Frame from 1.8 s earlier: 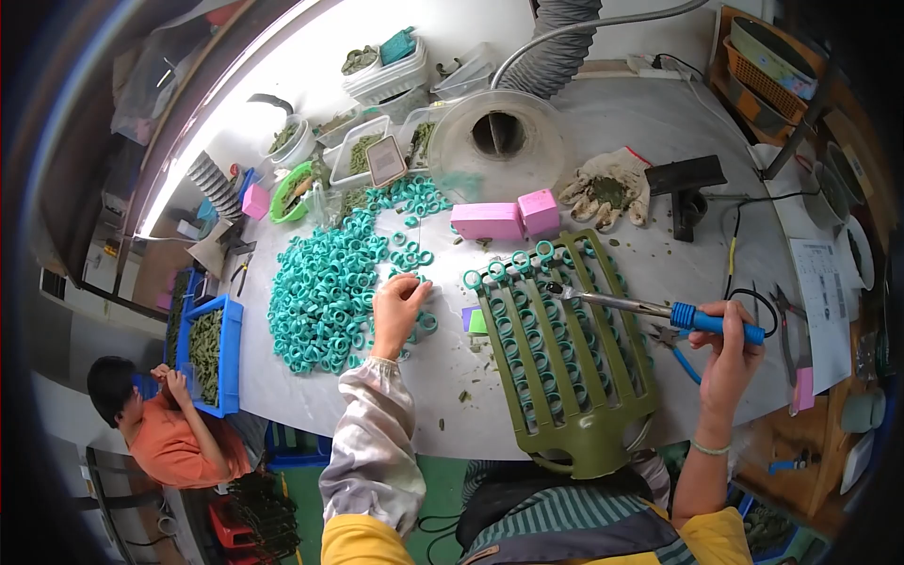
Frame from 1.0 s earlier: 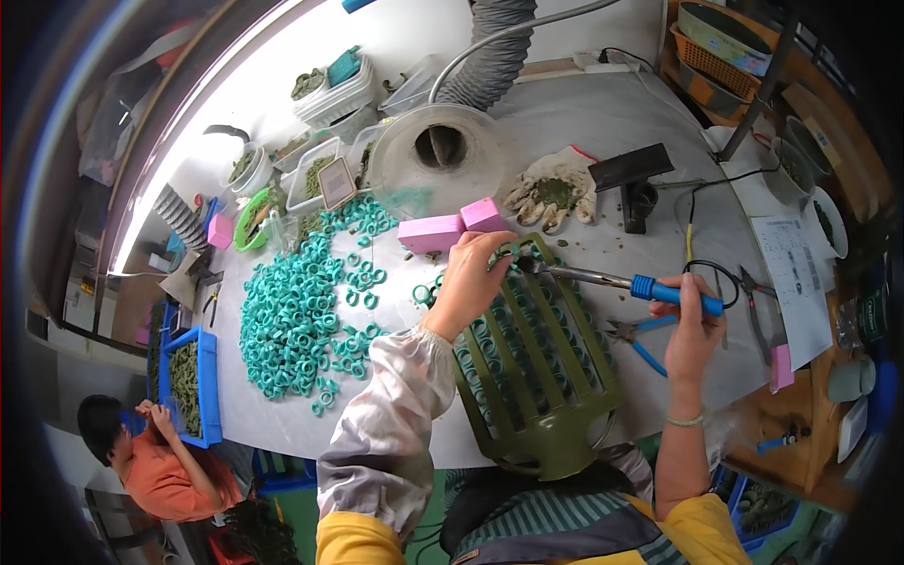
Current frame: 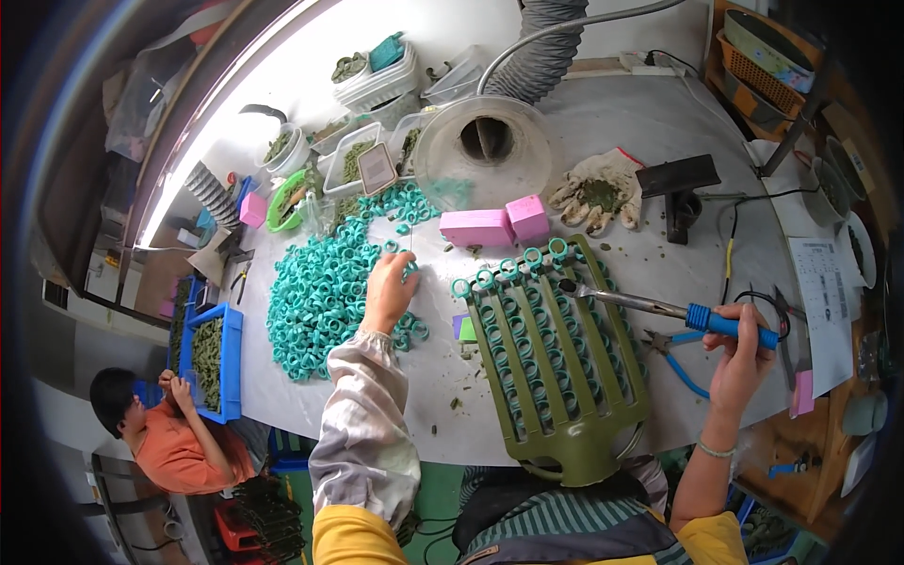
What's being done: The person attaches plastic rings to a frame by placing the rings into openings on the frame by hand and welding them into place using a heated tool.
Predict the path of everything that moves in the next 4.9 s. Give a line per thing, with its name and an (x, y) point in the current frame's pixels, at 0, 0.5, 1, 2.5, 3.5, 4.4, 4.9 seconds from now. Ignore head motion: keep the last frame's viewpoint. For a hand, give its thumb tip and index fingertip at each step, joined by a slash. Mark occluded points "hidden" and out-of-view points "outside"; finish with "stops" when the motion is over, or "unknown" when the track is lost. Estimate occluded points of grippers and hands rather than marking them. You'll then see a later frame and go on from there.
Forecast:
blue-handled soldering iron: (692, 315) (702, 317) (699, 293) (713, 325) (692, 328) (582, 319) (606, 342)
teal plastic ring: (410, 267) (423, 272) (583, 242) stops
left hand: (414, 276)/(413, 260) (428, 279)/(429, 259) (580, 251)/(590, 228) (474, 204)/(472, 182) (440, 295)/(448, 279) (467, 320)/(471, 303) (374, 311)/(369, 322)
right hand: (749, 309)/(726, 314) (761, 312)/(738, 316) (745, 293)/(726, 294) (775, 315)/(752, 324) (756, 311)/(734, 322) (636, 301)/(614, 311) (663, 317)/(642, 332)

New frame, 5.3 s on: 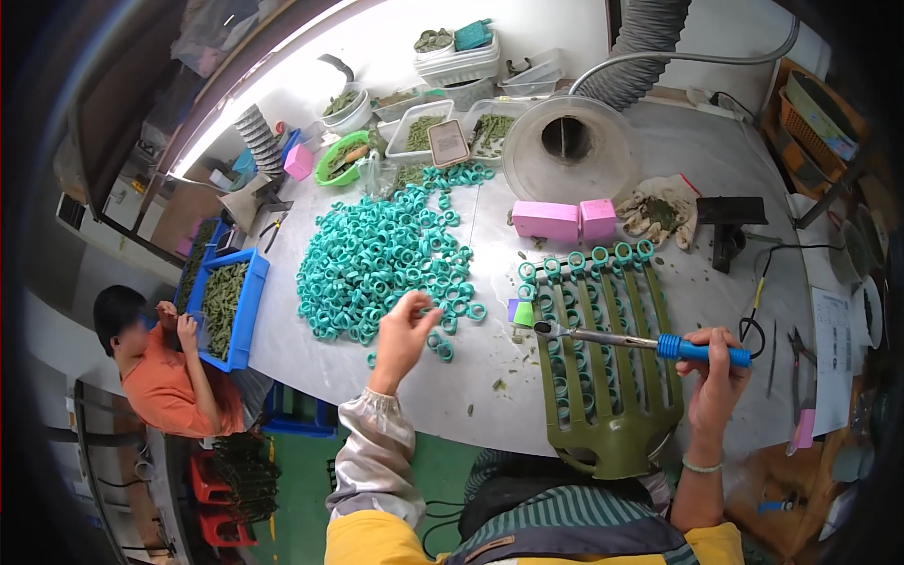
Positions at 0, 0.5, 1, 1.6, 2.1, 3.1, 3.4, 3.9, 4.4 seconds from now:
blue-handled soldering iron: (664, 346) (645, 340) (670, 356) (670, 360) (650, 357) (675, 378) (664, 376) (677, 386) (678, 392)
teal plastic ring: (431, 307) (535, 314) stops
teal plastic ring: hidden hidden hidden (474, 337) (540, 338) (533, 336) stops
teal plastic ring: hidden hidden hidden hidden hidden (500, 356) (534, 359) stops
left hand: (439, 312)/(432, 305) (534, 324)/(538, 306) (439, 315)/(424, 314) (483, 344)/(487, 322) (533, 347)/(544, 327) (501, 368)/(506, 347) (532, 372)/(540, 350) (522, 360)/(530, 341) (429, 347)/(433, 330)
right hand: (719, 333)/(697, 342) (693, 331)/(674, 337) (722, 344)/(702, 352) (724, 348)/(704, 355) (700, 349)/(682, 353) (730, 362)/(709, 372) (716, 362)/(697, 370) (729, 365)/(711, 376) (734, 369)/(714, 383)

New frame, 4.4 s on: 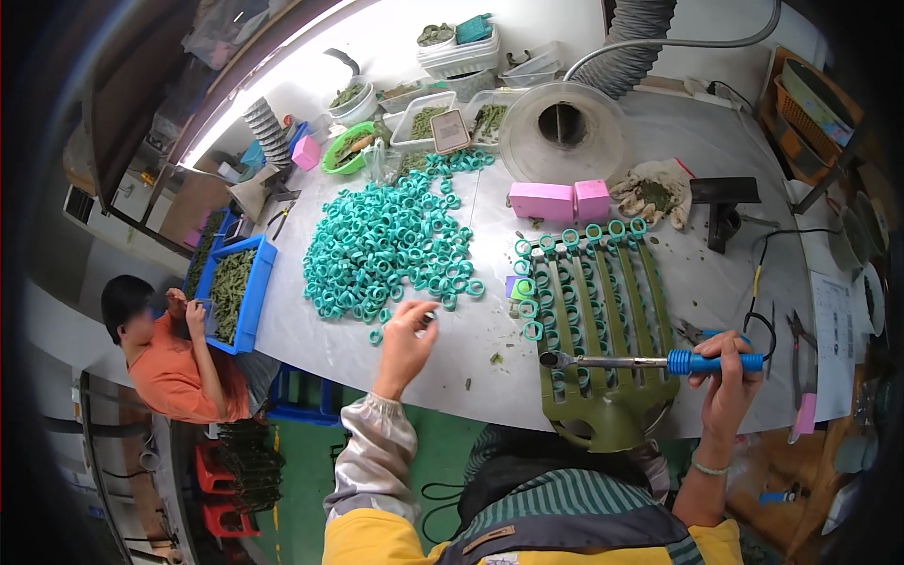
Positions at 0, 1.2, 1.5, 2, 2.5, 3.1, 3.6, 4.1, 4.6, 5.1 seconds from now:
blue-handled soldering iron: (672, 363) (676, 374) (684, 374) (660, 379) (691, 385) (706, 359) (700, 332) (660, 295) (680, 312) (680, 318)
teal plastic ring: (429, 315) (534, 355) stops
teal plastic ring: hidden (385, 319) (463, 340) (538, 379) stops
teal plastic ring: hidden hidden hidden hidden hidden (444, 306) (457, 289) (545, 267) stops
left hand: (430, 324)/(434, 307) (382, 317)/(375, 317) (467, 349)/(467, 333) (536, 391)/(546, 371) (454, 306)/(457, 299) (446, 307)/(438, 306) (463, 291)/(460, 287) (546, 275)/(550, 258) (501, 249)/(500, 242) (421, 291)/(427, 280)
right hand: (728, 340)/(709, 354) (733, 346)/(713, 362) (743, 349)/(722, 363) (715, 354)/(696, 367) (750, 357)/(728, 371) (762, 340)/(745, 354) (757, 321)/(737, 329) (710, 290)/(690, 295) (732, 302)/(711, 310) (735, 306)/(715, 316)

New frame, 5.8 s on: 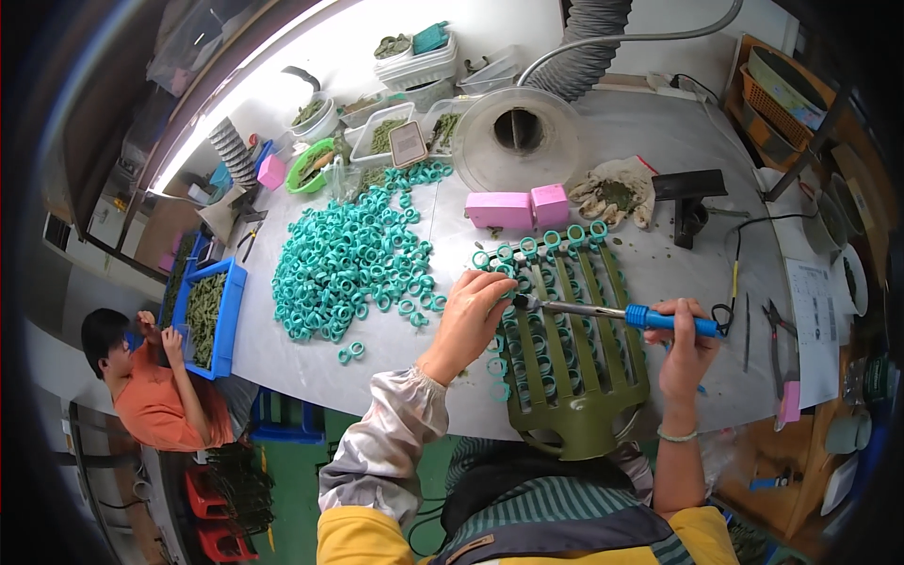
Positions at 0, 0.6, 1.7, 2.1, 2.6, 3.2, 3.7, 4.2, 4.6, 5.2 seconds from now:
blue-handled soldering iron: (630, 315) (647, 331) (647, 336) (644, 338) (655, 347) (658, 350) (657, 355) (664, 363) (667, 366) (642, 364)
teal plastic ring: hidden hidden hidden hidden (420, 287) (504, 341) (522, 340) stops
teal plastic ring: hidden (440, 305) (440, 305) (440, 305) (440, 305) (440, 305) (440, 305) (439, 309) (444, 336) (525, 361)
left hand: (506, 304)/(516, 282) (410, 283)/(406, 288) (503, 328)/(512, 308) (512, 326)/(524, 308) (430, 283)/(421, 280) (500, 353)/(509, 331) (517, 348)/(526, 327) (436, 321)/(436, 311) (446, 344)/(444, 331) (525, 370)/(531, 351)
right hand: (682, 303)/(664, 312) (703, 314)/(683, 326) (701, 320)/(680, 331) (696, 323)/(677, 333) (711, 326)/(691, 339) (714, 332)/(695, 342) (710, 337)/(692, 348) (718, 341)/(701, 354) (723, 343)/(706, 358) (694, 343)/(676, 357)

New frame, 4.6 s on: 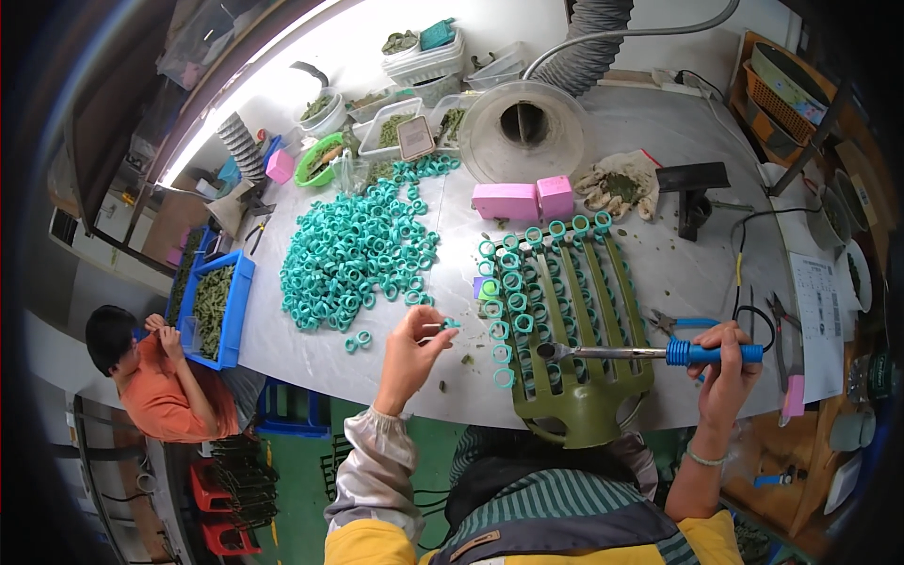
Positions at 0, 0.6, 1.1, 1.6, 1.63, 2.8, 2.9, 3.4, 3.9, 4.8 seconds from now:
blue-handled soldering iron: (671, 353) (647, 351) (674, 364) (679, 367) (680, 368) (688, 365) (691, 360) (682, 310) (641, 278) (672, 302)
teal plastic ring: (451, 323) (530, 348) stops
teal plastic ring: hidden hidden (429, 302) (442, 330) (454, 335) (528, 372) stops
teal plastic ring: hidden hidden hidden hidden hidden (401, 299) (399, 304) (480, 280) (537, 259) (533, 257)
left hand: (452, 332)/(450, 319) (530, 357)/(536, 338) (436, 301)/(436, 293) (445, 340)/(446, 321) (455, 347)/(457, 325) (412, 300)/(401, 299) (408, 307)/(399, 305) (479, 294)/(485, 272) (533, 267)/(539, 248) (424, 247)/(429, 237)
right hand: (726, 331)/(710, 346) (698, 330)/(680, 344) (729, 338)/(714, 351) (737, 342)/(718, 355) (737, 343)/(718, 356) (742, 338)/(726, 354) (745, 335)/(728, 352) (738, 297)/(719, 307) (691, 269)/(673, 277) (729, 288)/(709, 298)

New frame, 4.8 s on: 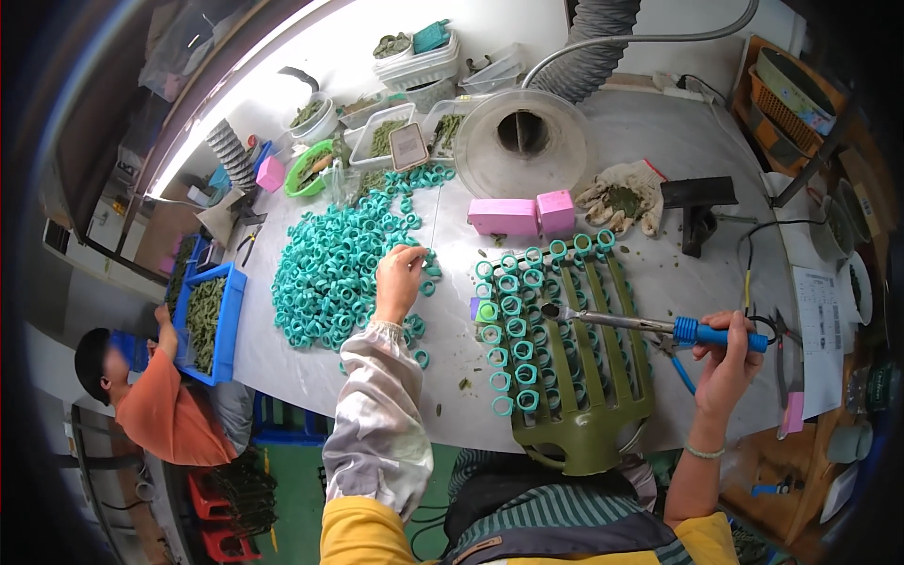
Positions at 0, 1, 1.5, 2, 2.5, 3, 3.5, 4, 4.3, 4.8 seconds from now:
blue-handled soldering iron: (678, 329) (655, 322) (680, 343) (684, 347) (663, 343) (687, 360) (691, 363) (686, 365) (671, 364) (694, 376)
teal plastic ring: (427, 258) (546, 302) stops
teal plastic ring: hidden hidden (437, 270) (476, 301) (548, 325) stops
teal plastic ring: hidden hidden hidden hidden hidden hidden (426, 323) (539, 349) (546, 345) (548, 341)
left hand: (421, 261)/(426, 252) (539, 310)/(550, 292) (446, 272)/(444, 261) (476, 310)/(470, 296) (542, 334)/(553, 313) (415, 308)/(409, 306) (440, 328)/(440, 315) (542, 362)/(554, 340) (549, 357)/(559, 337) (416, 321)/(413, 307)
right hand: (737, 315)/(715, 326) (707, 313)/(688, 323) (738, 324)/(718, 338) (739, 332)/(720, 344) (718, 330)/(699, 341) (743, 340)/(727, 355) (747, 343)/(730, 356) (740, 346)/(722, 358) (725, 347)/(706, 357) (750, 353)/(734, 371)

